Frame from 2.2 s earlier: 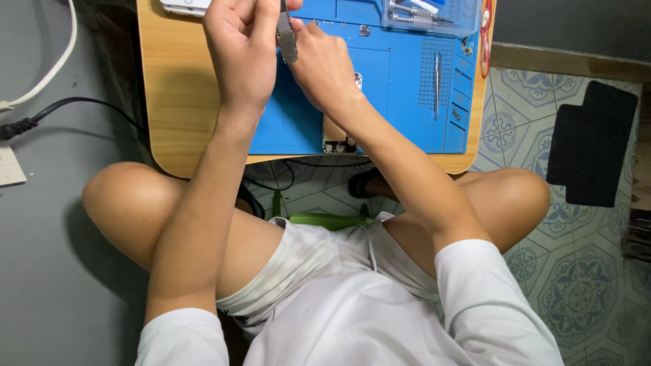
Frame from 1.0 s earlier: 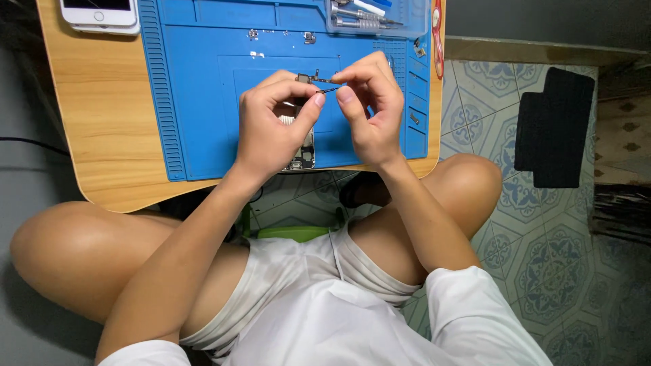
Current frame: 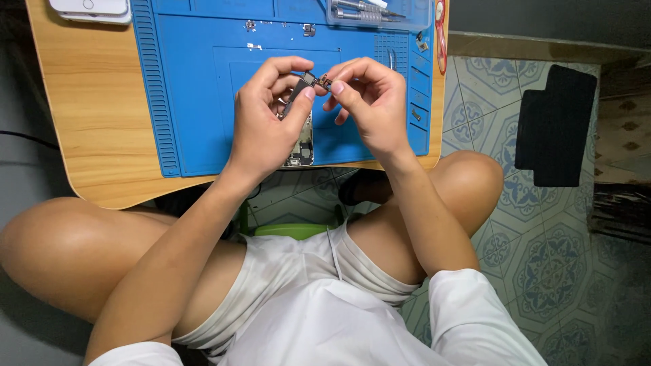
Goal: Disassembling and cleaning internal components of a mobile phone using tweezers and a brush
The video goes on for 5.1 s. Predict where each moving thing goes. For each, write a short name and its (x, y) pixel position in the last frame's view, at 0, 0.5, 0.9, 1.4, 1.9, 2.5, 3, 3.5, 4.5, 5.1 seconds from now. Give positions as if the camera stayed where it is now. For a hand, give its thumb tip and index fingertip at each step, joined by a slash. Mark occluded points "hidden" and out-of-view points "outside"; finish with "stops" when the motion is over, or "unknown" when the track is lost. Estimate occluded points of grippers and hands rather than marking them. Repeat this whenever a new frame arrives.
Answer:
phone logic board: (302, 89) (295, 91) (292, 93) (293, 98) (291, 98) (291, 100) (280, 91) stops
left hand: (310, 87)/(310, 68) (312, 90)/(306, 71) (307, 89)/(305, 74) (309, 93)/(308, 80) (309, 91)/(308, 80) (313, 90)/(307, 81) (303, 81)/(293, 71) (305, 83)/(295, 74) (309, 88)/(302, 78) (305, 84)/(297, 71)
right hand: (331, 82)/(334, 87) (325, 84)/(340, 84) (325, 83)/(335, 74) (324, 87)/(332, 80) (323, 88)/(334, 81) (321, 87)/(333, 83) (337, 75)/(326, 88) (321, 88)/(324, 97) stops

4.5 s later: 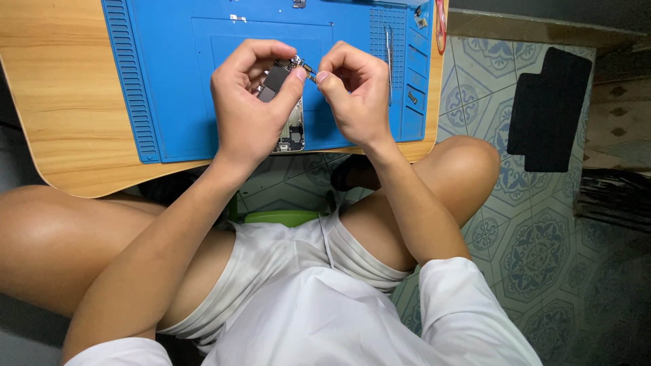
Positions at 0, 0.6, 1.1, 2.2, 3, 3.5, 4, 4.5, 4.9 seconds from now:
phone logic board: (276, 77) (272, 73) (271, 74) (263, 76) (261, 80) stops
curved metal tweezers: (390, 61) (390, 61) (390, 61) (390, 61) (390, 61) (391, 49) (329, 88) stops
left hand: (301, 67)/(293, 56) (297, 63)/(287, 48) (297, 63)/(287, 49) (302, 66)/(285, 48) (296, 61)/(298, 72) (291, 54)/(297, 63) (287, 53)/(295, 54) (291, 56)/(299, 58) (292, 58)/(299, 60)
right hand: (318, 71)/(322, 83) (321, 65)/(320, 78) (322, 66)/(320, 78) (307, 76)/(307, 82) (368, 38)/(367, 48) (391, 51)/(394, 57) (329, 90)/(332, 82) (325, 87)/(325, 74) (326, 85)/(324, 76)

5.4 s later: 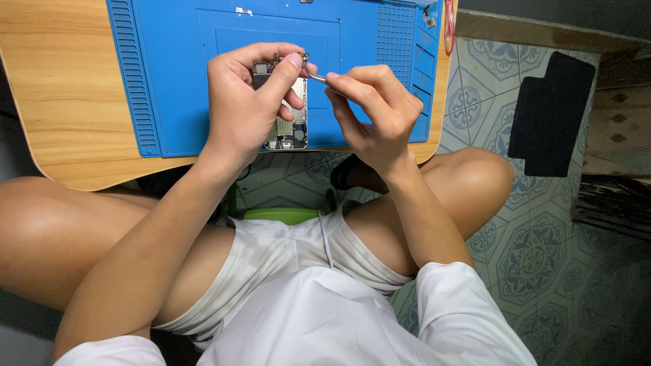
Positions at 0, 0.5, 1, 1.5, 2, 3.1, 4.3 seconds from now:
phone logic board: (261, 77) (260, 77) (281, 94) (287, 102) (287, 104) (287, 105) (289, 97)
curved metal tweezers: (340, 88) (339, 90) (369, 81) (371, 84) (371, 89) stops
left hand: (298, 53)/(306, 57) (294, 53)/(303, 53) (320, 78)/(325, 83) (329, 91)/(334, 92) (329, 93)/(334, 91) (331, 95)/(338, 95) (326, 93)/(327, 96)
right hand: (332, 82)/(331, 77) (334, 84)/(335, 78) (330, 84)/(333, 83) (332, 90)/(340, 94) (335, 92)/(341, 97) (338, 95)/(345, 102) (339, 96)/(339, 102)

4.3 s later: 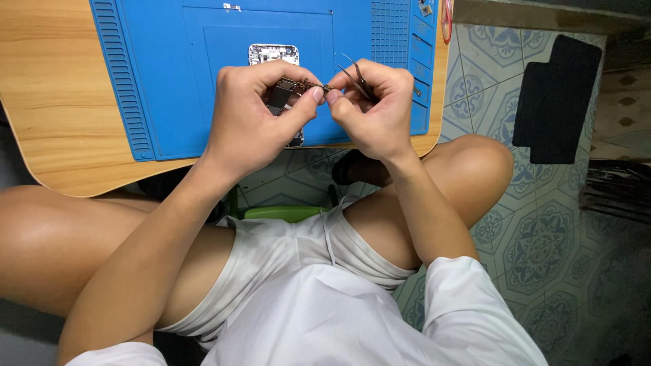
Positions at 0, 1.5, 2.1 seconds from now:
phone logic board: (281, 95) (265, 75) (191, 69)
curved metal tweezers: (364, 86) (353, 66) (386, 43)
left hand: (319, 89)/(320, 92) (294, 67)/(296, 80) (204, 57)/(192, 23)
right hand: (333, 92)/(333, 98) (325, 63)/(322, 57) (385, 49)/(390, 47)

